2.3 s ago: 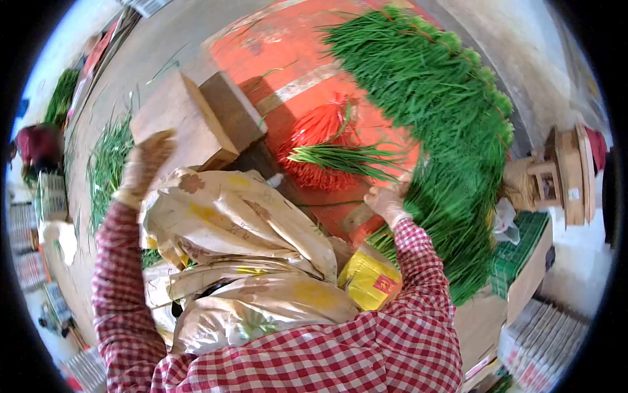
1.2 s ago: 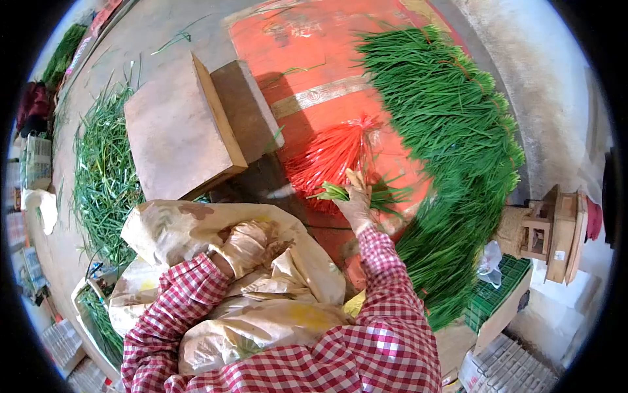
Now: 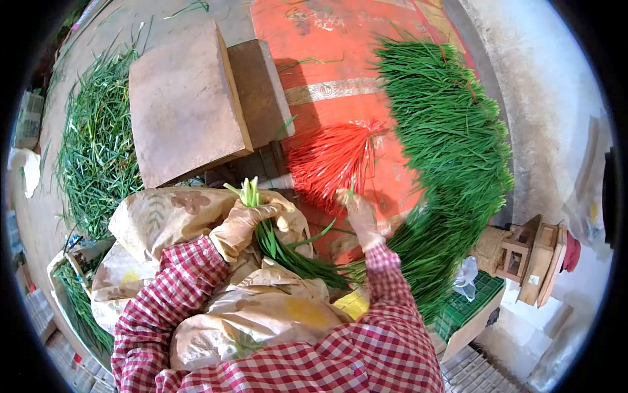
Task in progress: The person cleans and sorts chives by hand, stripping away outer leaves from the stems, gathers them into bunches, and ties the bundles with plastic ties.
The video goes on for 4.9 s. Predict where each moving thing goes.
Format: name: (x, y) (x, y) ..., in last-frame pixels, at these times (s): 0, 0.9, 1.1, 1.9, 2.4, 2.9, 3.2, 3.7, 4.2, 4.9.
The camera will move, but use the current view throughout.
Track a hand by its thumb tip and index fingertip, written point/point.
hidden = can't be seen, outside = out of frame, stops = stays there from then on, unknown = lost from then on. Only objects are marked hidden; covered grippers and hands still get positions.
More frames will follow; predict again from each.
small bunch of chives: (275, 246) (273, 242) (280, 249) (278, 254) (268, 244) (261, 250) (239, 253) (226, 254) (215, 261) (179, 241)
red plastic tie: hidden hidden hidden hidden (299, 171) (286, 161) (279, 156) (267, 148) (240, 146) (198, 146)
left hand: (278, 208)/(283, 197) (281, 205)/(282, 201) (287, 209)/(290, 209) (284, 226)/(286, 227) (275, 198)/(285, 184) (268, 196)/(268, 198) (224, 185)/(230, 188) (221, 193)/(228, 168) (210, 191)/(225, 205) (175, 180)/(185, 177)
right hand: (342, 200)/(340, 199) (332, 158)/(333, 158) (347, 160)/(342, 165) (328, 158)/(329, 157) (304, 193)/(301, 192) (286, 200)/(285, 195) (303, 164)/(305, 170) (265, 174)/(273, 174) (297, 165)/(297, 162) (159, 159)/(165, 176)

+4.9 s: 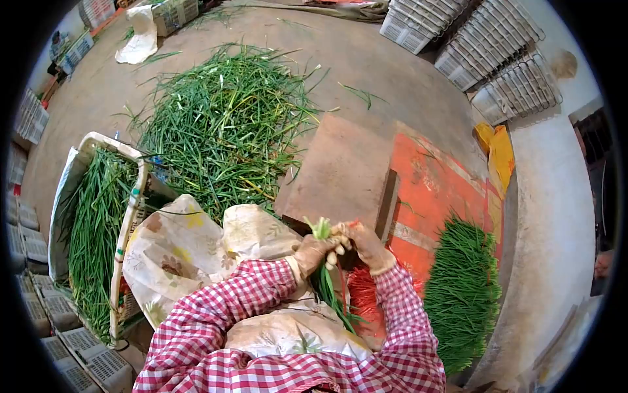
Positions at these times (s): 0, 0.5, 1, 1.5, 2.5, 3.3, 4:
small bunch of chives: (324, 278) (318, 252) (325, 266) (361, 160) (352, 171) stops
red plastic tie: (351, 226) (338, 177) (335, 165) (329, 189) hidden hidden hidden
large bunch of chives: hidden hidden hidden hidden hidden (112, 214) (82, 218)
left hand: (340, 240)/(344, 243) (327, 219)/(331, 209) (326, 222)/(334, 218) (271, 151)/(280, 142) (105, 204)/(92, 201) (135, 211)/(117, 202) (82, 218)/(86, 215)
right hand: (344, 222)/(335, 232) (344, 143)/(355, 141) (311, 237)/(310, 210) (352, 174)/(348, 151) (124, 193)/(120, 181) (127, 192)/(122, 188) (85, 172)/(89, 154)

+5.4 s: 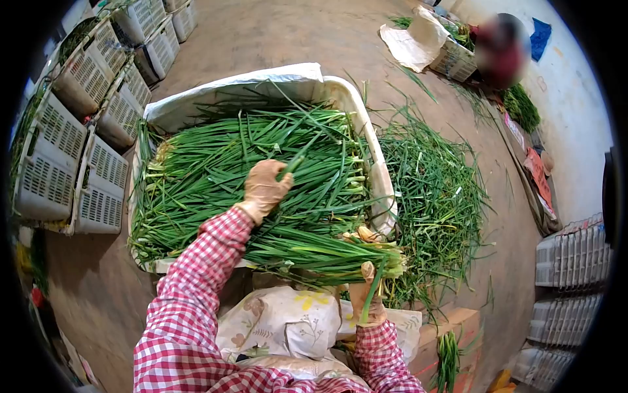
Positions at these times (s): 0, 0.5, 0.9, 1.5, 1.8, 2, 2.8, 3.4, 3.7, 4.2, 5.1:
large bunch of chives: (324, 255) (340, 258) (284, 306) (293, 364) (297, 381) (302, 386) (302, 380) (300, 371) (299, 366) (295, 360) (300, 375)
left hand: (293, 175)/(286, 172) (344, 247)/(352, 229) outside/(343, 274) outside/(263, 348) outside/(291, 367) outside/(293, 381) outside/(298, 373) (280, 385)/(281, 357) (275, 372)/(279, 354) (259, 365)/(269, 356) (263, 380)/(277, 364)
right hand: (382, 267)/(363, 238) (352, 242)/(358, 224) (308, 264)/(314, 242) (256, 333)/(252, 322) (339, 338)/(324, 337) (408, 308)/(389, 312) (400, 356)/(394, 343) (342, 374)/(359, 353) (382, 338)/(381, 334) (326, 379)/(357, 342) (342, 370)/(347, 352)

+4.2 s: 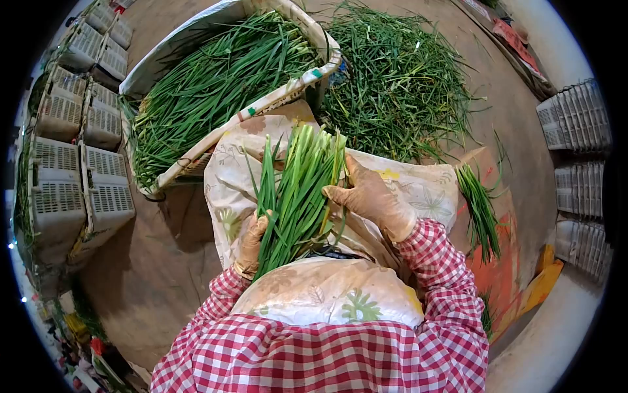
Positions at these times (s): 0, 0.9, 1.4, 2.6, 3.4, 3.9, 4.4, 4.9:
large bunch of chives: (297, 201) (302, 205) (305, 209) (305, 211) (325, 202) (298, 187) (286, 194) (292, 197)
left hand: (262, 216)/(272, 207) (262, 218)/(276, 203) (246, 218)/(272, 208) (241, 232)/(268, 212) (276, 184)/(299, 175) (295, 219)/(303, 198) (264, 209)/(283, 201) (265, 212)/(280, 202)
right hand: (322, 188)/(341, 145) (337, 176)/(333, 154) (408, 117)/(413, 89) (442, 91)/(432, 97) (346, 153)/(316, 139) (379, 145)/(365, 142) (347, 173)/(345, 159) (342, 179)/(341, 155)

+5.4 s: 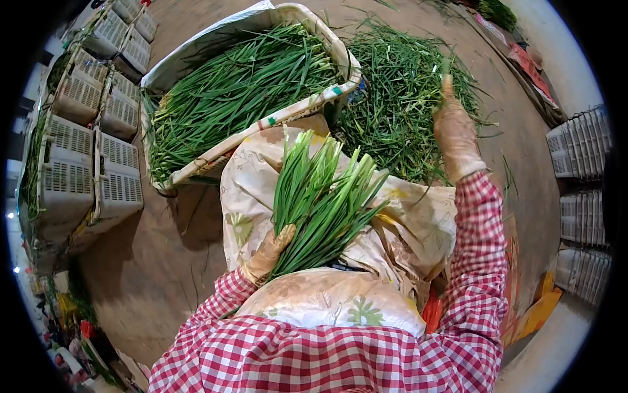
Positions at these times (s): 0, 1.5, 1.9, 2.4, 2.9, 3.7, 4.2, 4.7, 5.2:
large bunch of chives: (316, 209) (336, 210) (334, 212) (326, 211) (318, 210) (326, 208) (336, 210) (325, 212) (310, 208)
left hand: (291, 231)/(295, 216) (323, 249)/(330, 225) (316, 243)/(319, 226) (294, 237)/(302, 225) (284, 222)/(302, 219) (298, 232)/(311, 224) (311, 237)/(324, 226) (295, 235)/(310, 220) (284, 225)/(298, 219)
right hand: (425, 110)/(425, 86) (344, 168)/(341, 167) (360, 157)/(352, 164) (440, 110)/(440, 103) (432, 107)/(431, 117) (455, 89)/(473, 83) (341, 159)/(367, 150) (459, 49)/(482, 68) (387, 154)/(380, 153)

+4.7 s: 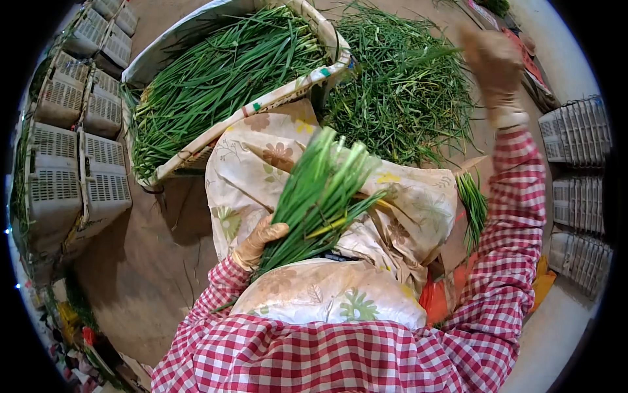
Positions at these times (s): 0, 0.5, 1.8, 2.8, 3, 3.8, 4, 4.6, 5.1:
large bunch of chives: (316, 201) (300, 197) (301, 197) (293, 198) (292, 197) (285, 193) (286, 191) (280, 188) (276, 184)
left hand: (285, 228)/(300, 210) (274, 217)/(288, 209) (269, 214)/(286, 206) (259, 212)/(279, 205) (256, 211)/(278, 203) (249, 207)/(272, 198) (254, 202)/(275, 195) (244, 189)/(274, 180) (236, 193)/(269, 181)
right hand: (458, 30)/(482, 50) (382, 138)/(373, 138) (405, 90)/(405, 98) (379, 154)/(375, 130) (396, 133)/(400, 131) (440, 96)/(444, 94) (379, 124)/(380, 107) (396, 257)/(377, 253) (313, 181)/(316, 190)

